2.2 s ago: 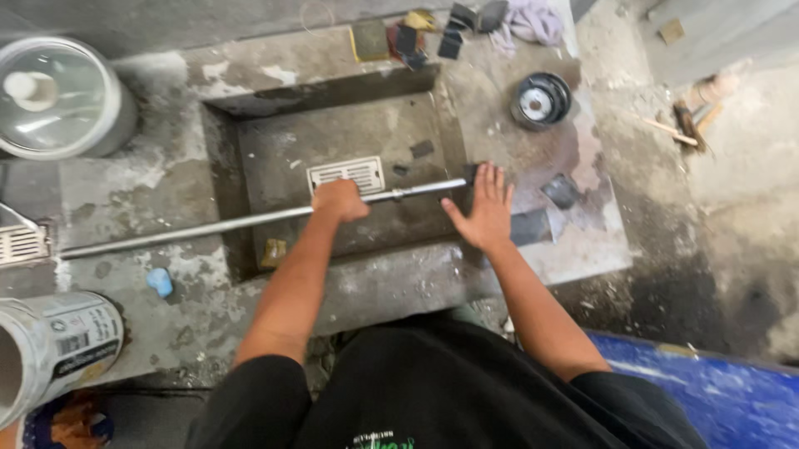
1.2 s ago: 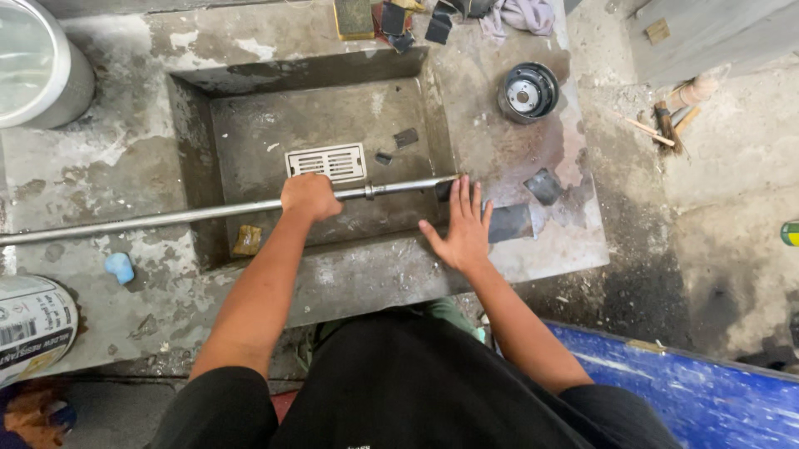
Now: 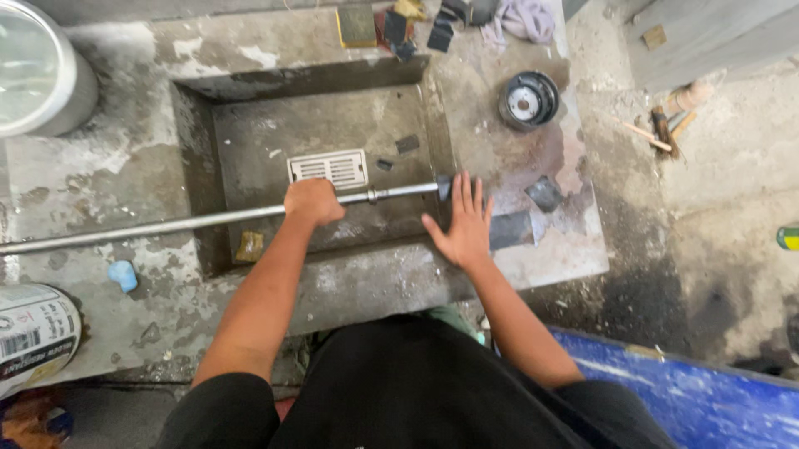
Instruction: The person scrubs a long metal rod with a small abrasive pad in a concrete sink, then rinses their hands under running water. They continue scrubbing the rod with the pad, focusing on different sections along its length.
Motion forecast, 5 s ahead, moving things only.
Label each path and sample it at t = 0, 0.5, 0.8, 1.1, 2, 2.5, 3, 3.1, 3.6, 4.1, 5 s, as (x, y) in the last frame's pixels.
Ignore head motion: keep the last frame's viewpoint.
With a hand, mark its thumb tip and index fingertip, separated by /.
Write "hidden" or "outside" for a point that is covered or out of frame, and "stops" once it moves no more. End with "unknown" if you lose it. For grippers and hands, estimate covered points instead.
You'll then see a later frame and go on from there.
long metal rod: (225, 218) (196, 196) (155, 165) (78, 102) (46, 52) outside outside outside outside outside outside
small dark abrasive pad: (446, 188) (433, 167) (409, 122) (337, 55) (334, 25) outside outside outside outside outside outside
left hand: (337, 210)/(324, 200) (320, 190)/(305, 180) (294, 162)/(278, 154) (226, 107)/(215, 102) (210, 60)/(198, 58) (203, 11)/(189, 6) outside outside outside outside outside
right hand: (421, 216)/(460, 173) (411, 203)/(449, 157) (385, 151)/(425, 105) (311, 85)/(355, 44) (303, 65)/(353, 9) (295, 12)/outside outside outside outside outside outside

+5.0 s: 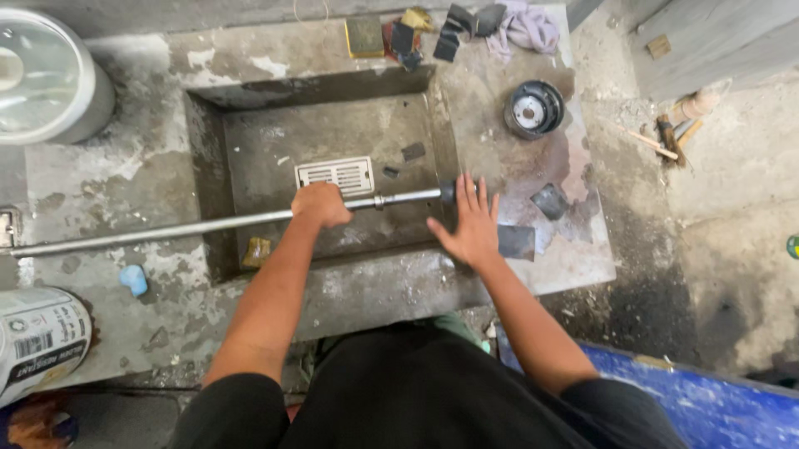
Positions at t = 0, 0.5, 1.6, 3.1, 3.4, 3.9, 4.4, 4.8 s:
long metal rod: (232, 222) (268, 234) (292, 233) (295, 199) (297, 199) (307, 193) (305, 192) (318, 197)
small dark abrasive pad: (449, 191) (481, 208) (514, 194) (511, 164) (518, 157) (528, 159) (527, 145) (538, 152)
left hand: (347, 214)/(331, 203) (373, 223)/(358, 212) (406, 223)/(388, 212) (400, 191)/(392, 183) (404, 190)/(397, 182) (408, 186)/(401, 177) (412, 184)/(405, 176) (420, 189)/(414, 183)
right hand: (429, 221)/(464, 176) (459, 242)/(497, 195) (493, 223)/(532, 184) (496, 196)/(528, 149) (502, 191)/(536, 148) (508, 186)/(540, 142) (511, 172)/(543, 137) (526, 186)/(559, 145)

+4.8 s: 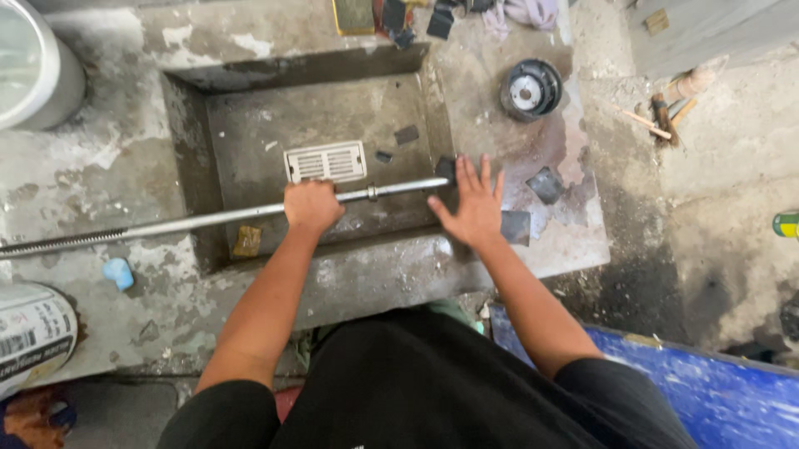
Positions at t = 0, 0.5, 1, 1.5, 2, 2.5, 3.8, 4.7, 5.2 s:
long metal rod: (218, 218) (231, 231) (244, 242) (248, 245) (263, 244) (246, 240) (236, 260) (231, 205) (237, 265)
small dark abrasive pad: (447, 168) (462, 193) (477, 193) (471, 202) (527, 204) (488, 197) (469, 215) (474, 161) (477, 217)
left hand: (335, 204)/(329, 197) (346, 216)/(340, 208) (357, 225)/(352, 218) (363, 228)/(358, 220) (362, 232)/(354, 223) (355, 226)/(348, 216) (360, 249)/(342, 240) (359, 198)/(350, 191) (364, 251)/(353, 242)
right hand: (435, 204)/(470, 161) (448, 220)/(475, 175) (462, 222)/(492, 184) (463, 229)/(488, 189) (533, 200)/(534, 201) (477, 211)/(477, 196) (457, 230)/(460, 210) (462, 180)/(462, 159) (466, 229)/(466, 212)

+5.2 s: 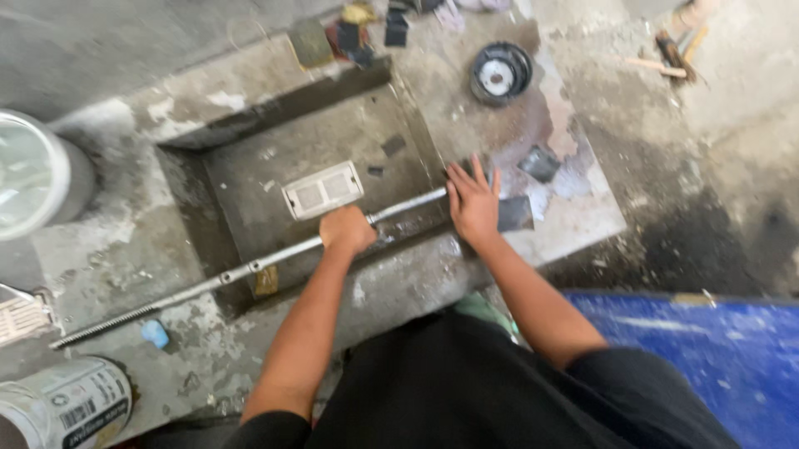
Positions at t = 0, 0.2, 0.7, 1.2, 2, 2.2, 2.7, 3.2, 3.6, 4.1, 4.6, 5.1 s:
long metal rod: (256, 264) (247, 263) (247, 261) (249, 262) (235, 269) (223, 269) (206, 265) (188, 270) (175, 268) (159, 272) (160, 266) (157, 247)
small dark abrasive pad: (459, 172) (453, 180) (445, 171) (452, 183) (438, 184) (423, 182) (373, 196) (381, 187) (317, 209) (302, 206) (288, 203) (274, 201)
left hand: (365, 230)/(355, 225) (361, 230)/(351, 225) (359, 227)/(352, 223) (362, 229)/(352, 224) (348, 238)/(338, 234) (336, 235)/(327, 229) (316, 227)/(308, 223) (298, 233)/(290, 229) (286, 235)/(276, 229) (271, 241)/(261, 229) (269, 235)/(258, 223) (265, 218)/(260, 214)
right hand: (451, 186)/(448, 171) (447, 194)/(444, 175) (444, 187)/(443, 170) (444, 195)/(442, 175) (429, 199)/(429, 181) (417, 199)/(417, 180) (377, 208)/(374, 190) (375, 204)/(374, 184) (316, 221)/(313, 205) (302, 225)/(298, 209) (276, 233)/(271, 218) (274, 215)/(268, 197)

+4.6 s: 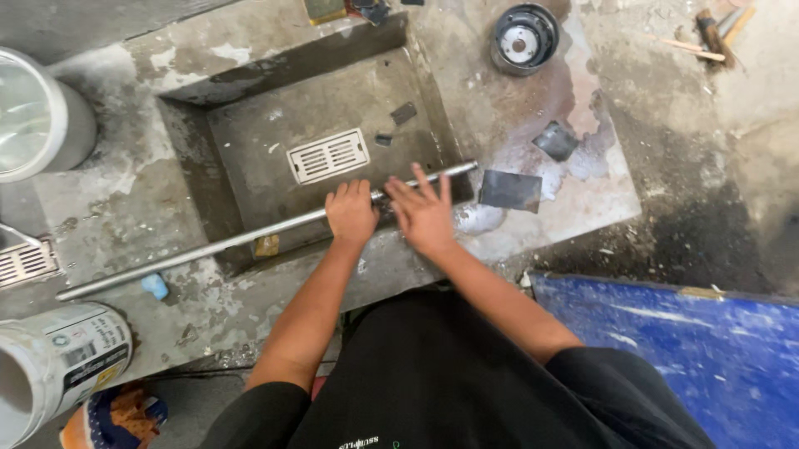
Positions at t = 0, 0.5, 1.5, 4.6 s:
long metal rod: (268, 231) (261, 207) (264, 184) (180, 160)
left hand: (374, 205)/(367, 192) (371, 187)/(364, 182) (386, 171)/(373, 146) (318, 102)/(297, 102)
right hand: (398, 203)/(392, 186) (394, 184)/(389, 164) (412, 148)/(408, 131) outside

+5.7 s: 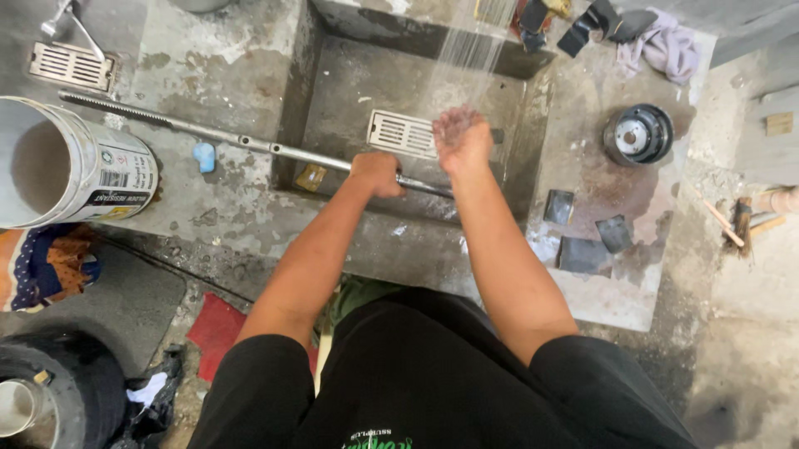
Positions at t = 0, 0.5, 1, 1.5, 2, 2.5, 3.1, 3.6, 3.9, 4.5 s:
long metal rod: (275, 148) (282, 136) (297, 99) (297, 108) (289, 80) stops
left hand: (402, 195)/(398, 177) (406, 172)/(401, 153) (422, 141)/(416, 121) (419, 154)/(409, 136) (443, 102)/(440, 84) (472, 60)/(467, 67) (456, 25)/(439, 15) (471, 51)/(448, 37) (489, 85)/(457, 55) (520, 79)/(494, 52)

